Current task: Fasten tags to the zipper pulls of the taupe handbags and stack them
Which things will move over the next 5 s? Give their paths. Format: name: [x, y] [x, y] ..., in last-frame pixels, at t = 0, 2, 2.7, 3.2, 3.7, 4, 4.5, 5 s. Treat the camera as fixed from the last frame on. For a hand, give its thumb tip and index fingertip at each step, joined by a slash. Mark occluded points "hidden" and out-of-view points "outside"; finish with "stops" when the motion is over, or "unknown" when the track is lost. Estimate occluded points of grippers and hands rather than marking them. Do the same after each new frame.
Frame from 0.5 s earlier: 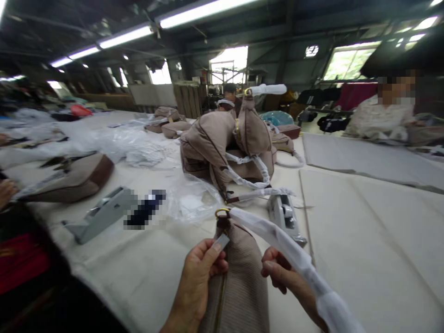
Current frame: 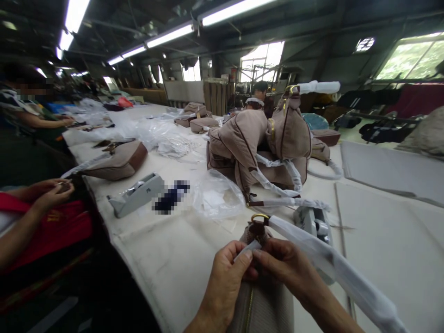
taupe corduroy handbag with wrapped strap: [260, 291] [260, 294] [250, 293] [247, 290] [251, 285] [267, 284] [269, 296] [264, 297]
small white paper tag: [250, 249] [250, 255] [257, 268] [255, 265] [256, 265] [257, 266] [255, 270] [252, 276]
left hand: [253, 250]/[252, 257] [250, 251]/[250, 263] [258, 258]/[256, 272] [254, 266]/[259, 274] [259, 257]/[260, 270] [262, 256]/[259, 268] [260, 257]/[256, 268] [259, 258]/[261, 274]
right hand: [252, 250]/[265, 266] [264, 265]/[265, 269] [253, 254]/[258, 264] unknown

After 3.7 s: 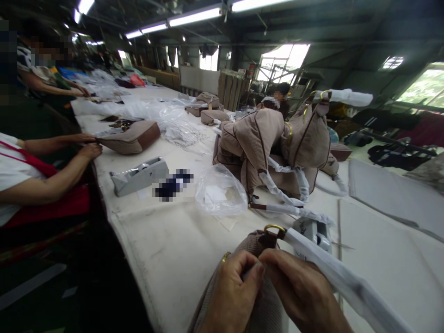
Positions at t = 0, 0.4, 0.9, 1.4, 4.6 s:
taupe corduroy handbag with wrapped strap: [253, 291] [269, 293] [269, 306] [264, 305] [270, 297]
small white paper tag: [260, 273] [261, 275] [256, 276] [254, 282] [331, 284]
left hand: [263, 264]/[262, 277] [267, 264]/[261, 275] [264, 264]/[258, 274] [261, 264]/[263, 281] [238, 277]/[242, 273]
right hand: [271, 267]/[263, 269] [279, 287]/[270, 273] [288, 302]/[275, 286] [279, 280]/[258, 266] [257, 300]/[256, 315]

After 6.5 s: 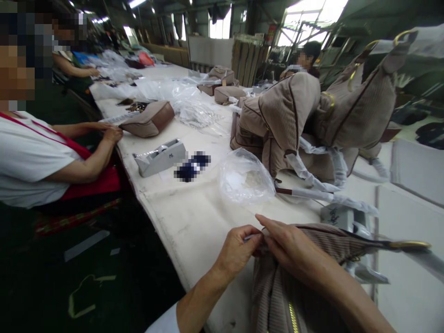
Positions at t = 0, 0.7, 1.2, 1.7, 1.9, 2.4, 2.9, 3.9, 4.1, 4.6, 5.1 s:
taupe corduroy handbag with wrapped strap: [298, 287] [300, 283] [302, 284] [310, 289] [310, 290] [305, 293] [310, 292] [327, 302] [330, 302] [330, 296] [328, 301]
small white paper tag: [251, 238] [255, 237] [253, 237] [257, 244] [255, 247] [260, 251] [265, 256] [271, 255] [279, 258] [286, 265] [286, 264]
left hand: [266, 235]/[268, 242] [260, 237]/[259, 241] [256, 238]/[258, 237] [264, 248]/[261, 244] [252, 237]/[259, 242] [265, 248]/[261, 256] [270, 254]/[263, 263] [278, 258]/[269, 266] [283, 260]/[275, 266] [293, 267]/[290, 277] [292, 266]/[290, 276]
right hand: [268, 236]/[254, 218] [268, 242]/[263, 245] [267, 239]/[270, 250] [276, 252]/[268, 253] [275, 255]/[270, 259] [271, 254]/[268, 259] [406, 273]/[390, 274] [386, 300]/[391, 319] outside [292, 266]/[300, 287] [292, 270]/[294, 290]

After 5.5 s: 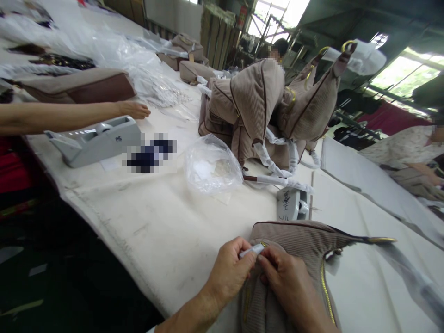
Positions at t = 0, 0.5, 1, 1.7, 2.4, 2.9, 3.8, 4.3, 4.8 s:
taupe corduroy handbag with wrapped strap: [288, 276] [291, 278] [288, 281] [289, 284] [297, 287] [289, 284] [296, 279] [294, 284] [295, 285]
small white paper tag: [253, 251] [260, 255] [253, 254] [245, 250] [246, 241] [243, 238] [253, 245] [250, 239] [251, 239]
left hand: [256, 252]/[254, 259] [253, 266]/[257, 280] [250, 264]/[254, 265] [245, 252]/[245, 259] [255, 242]/[249, 246] [253, 238]/[246, 240] [246, 250]/[251, 248] [250, 237]/[245, 243] [251, 236]/[245, 239]
right hand: [261, 254]/[258, 265] [267, 259]/[258, 244] [255, 239]/[256, 251] [245, 231]/[242, 237] [260, 243]/[249, 228] [254, 244]/[253, 244] [260, 238]/[250, 241] [260, 225]/[249, 226] [260, 224]/[250, 225]

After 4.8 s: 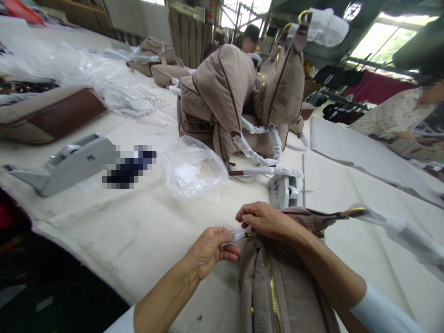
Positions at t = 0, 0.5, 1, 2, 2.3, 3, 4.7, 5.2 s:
taupe corduroy handbag with wrapped strap: [284, 276] [287, 268] [290, 264] [278, 263] [278, 263] [280, 263] hidden [283, 272]
small white paper tag: [238, 236] [244, 241] [237, 236] [231, 236] [230, 236] [233, 236] hidden [234, 247]
left hand: [238, 234]/[232, 238] [234, 245]/[244, 242] [240, 235]/[237, 243] [237, 236]/[238, 235] [239, 237]/[238, 232] [241, 235]/[241, 236] unknown
right hand: [246, 219]/[237, 222] [257, 215]/[249, 214] [249, 229]/[242, 225] [247, 238]/[243, 238] [245, 236]/[244, 241] [247, 236]/[245, 241] [317, 232]/[313, 240] [299, 239]/[303, 250]

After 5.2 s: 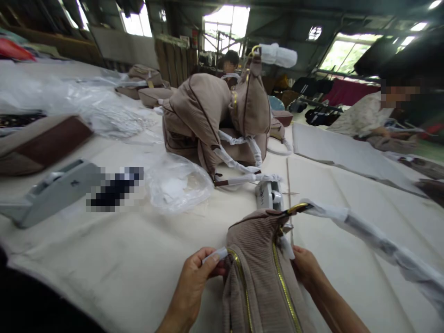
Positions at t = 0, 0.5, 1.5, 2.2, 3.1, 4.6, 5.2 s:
taupe corduroy handbag with wrapped strap: [262, 276] [264, 279] [261, 275] [267, 282] [268, 284] [258, 268] [260, 265]
small white paper tag: [216, 256] [229, 265] [225, 260] [232, 253] [227, 251] stops
left hand: [221, 253]/[224, 258] [231, 262]/[235, 265] [229, 259]/[233, 264] [233, 247]/[234, 254] [231, 244]/[226, 249] [229, 247]/[231, 249] [228, 245]/[232, 242]
right hand: [283, 242]/[288, 252] [241, 294]/[248, 318] [231, 258]/[236, 275] [237, 257]/[234, 269] [239, 251]/[238, 259] [232, 234]/[232, 239] [239, 238]/[228, 233]

